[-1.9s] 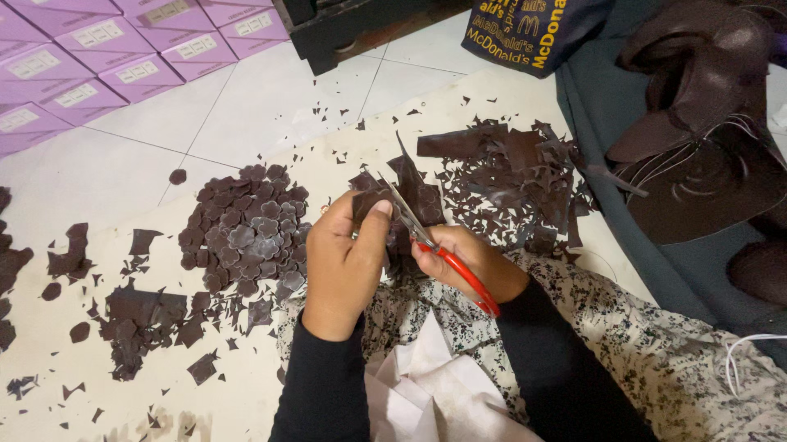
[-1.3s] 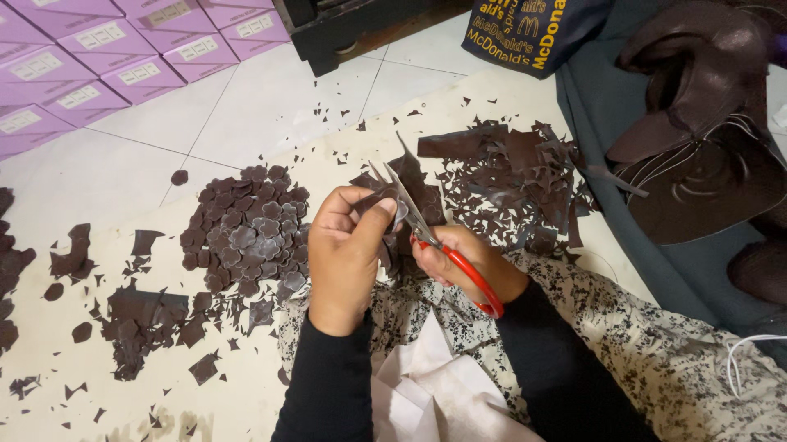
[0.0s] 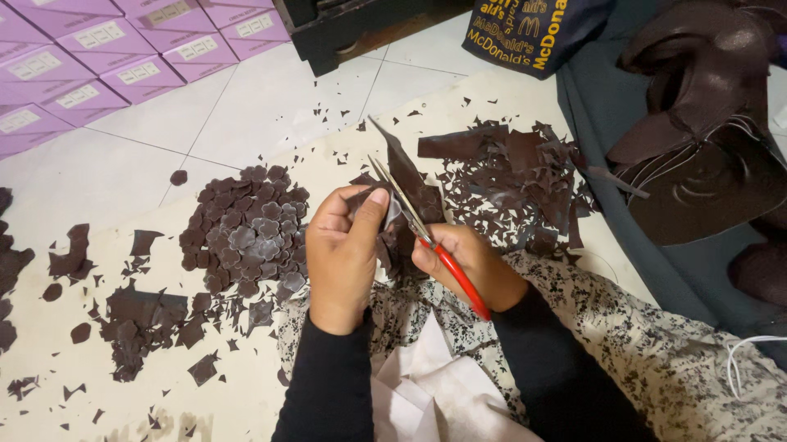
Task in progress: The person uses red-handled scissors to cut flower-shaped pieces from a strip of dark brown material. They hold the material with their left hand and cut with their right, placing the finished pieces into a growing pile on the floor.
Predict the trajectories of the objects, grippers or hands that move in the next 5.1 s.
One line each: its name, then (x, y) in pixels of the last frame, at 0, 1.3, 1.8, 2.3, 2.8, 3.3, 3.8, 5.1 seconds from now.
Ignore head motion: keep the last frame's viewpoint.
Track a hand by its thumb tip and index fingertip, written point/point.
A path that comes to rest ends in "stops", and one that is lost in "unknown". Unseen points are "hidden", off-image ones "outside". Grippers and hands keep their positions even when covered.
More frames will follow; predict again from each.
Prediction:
small dark brown flower piece: (373, 204) (368, 209) (367, 212) (366, 212) (363, 210) (369, 192) (369, 196) (356, 192)
left hand: (378, 196)/(381, 192) (380, 199)/(383, 201) (379, 203)/(381, 205) (379, 203)/(382, 205) (377, 203)/(380, 205) (380, 193)/(387, 191) (382, 200)/(387, 198) (365, 200)/(367, 203)

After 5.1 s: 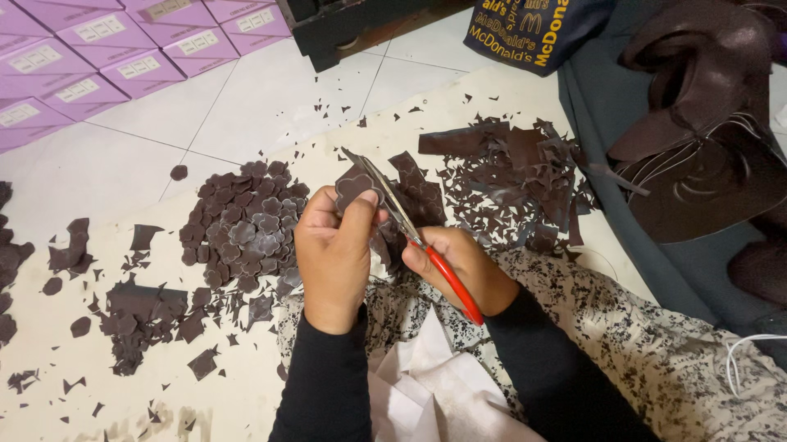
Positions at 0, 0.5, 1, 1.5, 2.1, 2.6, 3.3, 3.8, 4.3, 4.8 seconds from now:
left hand: (366, 195)/(368, 198) (362, 194)/(364, 194) (361, 196)/(365, 195) (370, 198)/(373, 202) (375, 202)/(382, 202) (377, 194)/(383, 199) (366, 194)/(368, 198) (373, 202)/(370, 215) (371, 199)/(374, 206) (364, 200)/(371, 203)

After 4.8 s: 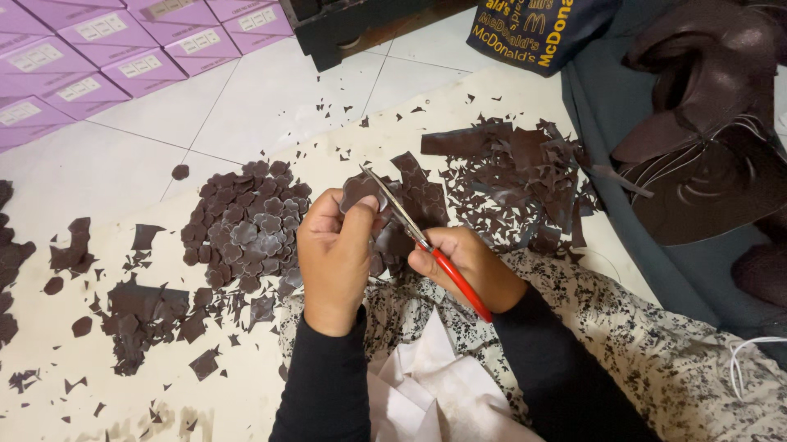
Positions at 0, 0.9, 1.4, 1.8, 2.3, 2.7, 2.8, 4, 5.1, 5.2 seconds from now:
red-handled scissors: (427, 246) (430, 244) (429, 240) (428, 239) (431, 238) (468, 241) (474, 241) (502, 210) (468, 227) (467, 225)
small dark brown flower piece: (363, 193) (370, 196) (377, 191) (377, 189) (377, 186) (425, 179) (432, 176) (439, 188) hidden hidden
left hand: (366, 201)/(373, 204) (377, 202)/(385, 207) (382, 197)/(396, 203) (379, 196)/(398, 195) (378, 190)/(387, 196) (427, 184)/(423, 186) (434, 182)/(428, 185) (445, 182)/(447, 180) (416, 233)/(424, 205) (413, 230)/(419, 210)
right hand: (412, 257)/(431, 275) (415, 253)/(430, 271) (409, 245)/(426, 266) (407, 243)/(417, 266) (414, 243)/(428, 269) (455, 246)/(466, 277) (463, 245)/(458, 268) (497, 196)/(482, 234) (430, 222)/(450, 245) (432, 225)/(450, 246)

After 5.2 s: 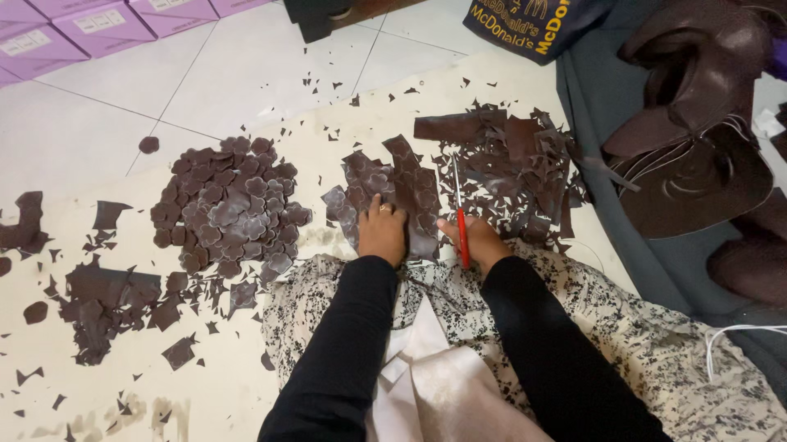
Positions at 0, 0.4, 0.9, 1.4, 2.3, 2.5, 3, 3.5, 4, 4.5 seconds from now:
red-handled scissors: (460, 214) (461, 211) (467, 206) (481, 189) (481, 203) (478, 198) (421, 247) (414, 252) (422, 246) (426, 247)
dark brown strip with three flower outlines: (376, 194) (377, 195) (416, 224) (400, 214) (341, 228) (312, 225) (284, 217) (318, 201) (335, 185) (334, 180)
left hand: (404, 216)/(411, 196) (401, 208)/(405, 209) (404, 235)/(400, 230) (380, 243)/(380, 205) (378, 241)/(391, 231) (362, 235)/(371, 225) (329, 221)/(330, 203) (362, 217)/(357, 204) (374, 211)/(368, 200) (371, 208)/(361, 217)
right hand: (425, 212)/(442, 234) (424, 197)/(434, 224) (450, 198)/(430, 212) (423, 220)/(444, 210) (416, 236)/(436, 226) (421, 228)/(431, 229) (391, 292)/(396, 259) (393, 287)/(403, 272) (404, 289)/(409, 268) (413, 268)/(423, 270)

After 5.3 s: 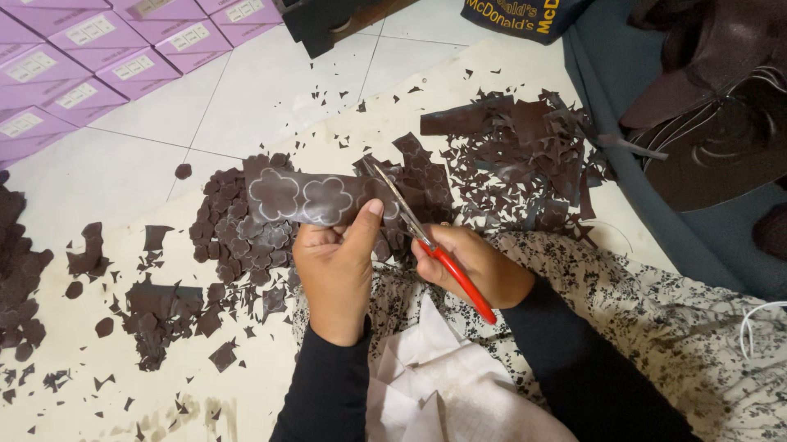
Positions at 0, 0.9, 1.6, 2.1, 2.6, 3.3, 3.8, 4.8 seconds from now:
red-handled scissors: (427, 241) (423, 237) (417, 242) (419, 238) (415, 244) (410, 252) (412, 252) (419, 246)
dark brown strip with three flower outlines: (326, 199) (340, 220) (311, 215) (295, 199) (326, 176) (342, 180) (341, 178) (357, 157)
left hand: (373, 208)/(361, 201) (382, 209)/(382, 206) (356, 213)/(342, 203) (340, 209)/(332, 199) (351, 215)/(351, 190) (355, 223)/(346, 179) (353, 222)/(347, 181) (361, 215)/(357, 199)
right hand: (417, 263)/(430, 271) (408, 250)/(406, 252) (405, 258)/(421, 273) (407, 253)/(427, 274) (398, 268)/(412, 274) (395, 275)/(410, 282) (399, 263)/(416, 282) (407, 260)/(415, 272)

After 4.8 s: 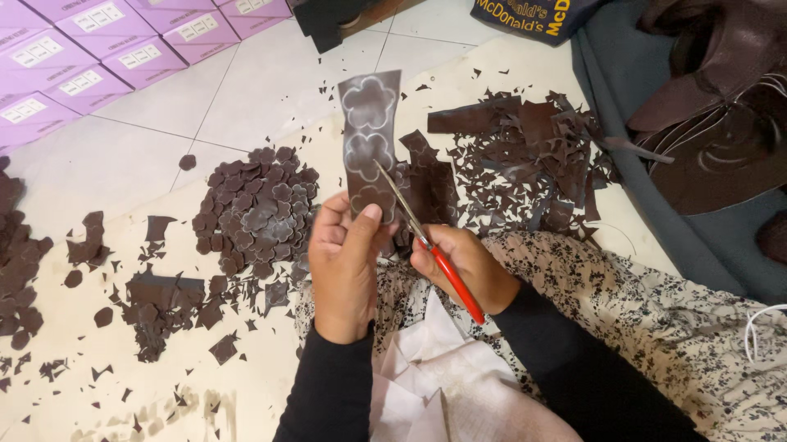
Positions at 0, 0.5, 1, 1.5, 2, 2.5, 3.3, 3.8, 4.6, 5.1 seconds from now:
dark brown strip with three flower outlines: (369, 151) (374, 159) (375, 159) (367, 160) (366, 157) (372, 163) (382, 173) (395, 174) (403, 182) (390, 163)
left hand: (371, 208)/(367, 192) (373, 211)/(379, 215) (372, 208)/(378, 209) (354, 205)/(357, 211) (354, 205)/(359, 213) (352, 210)/(359, 214) (343, 207)/(355, 205) (358, 205)/(369, 200) (363, 213)/(373, 210) (374, 214)/(371, 217)
right hand: (415, 255)/(421, 267) (416, 260)/(426, 269) (413, 258)/(423, 267) (403, 263)/(406, 273) (407, 257)/(418, 274) (413, 265)/(421, 276) (410, 268)/(428, 281) (413, 265)/(425, 278) (410, 273)/(423, 277) (415, 265)/(420, 275)

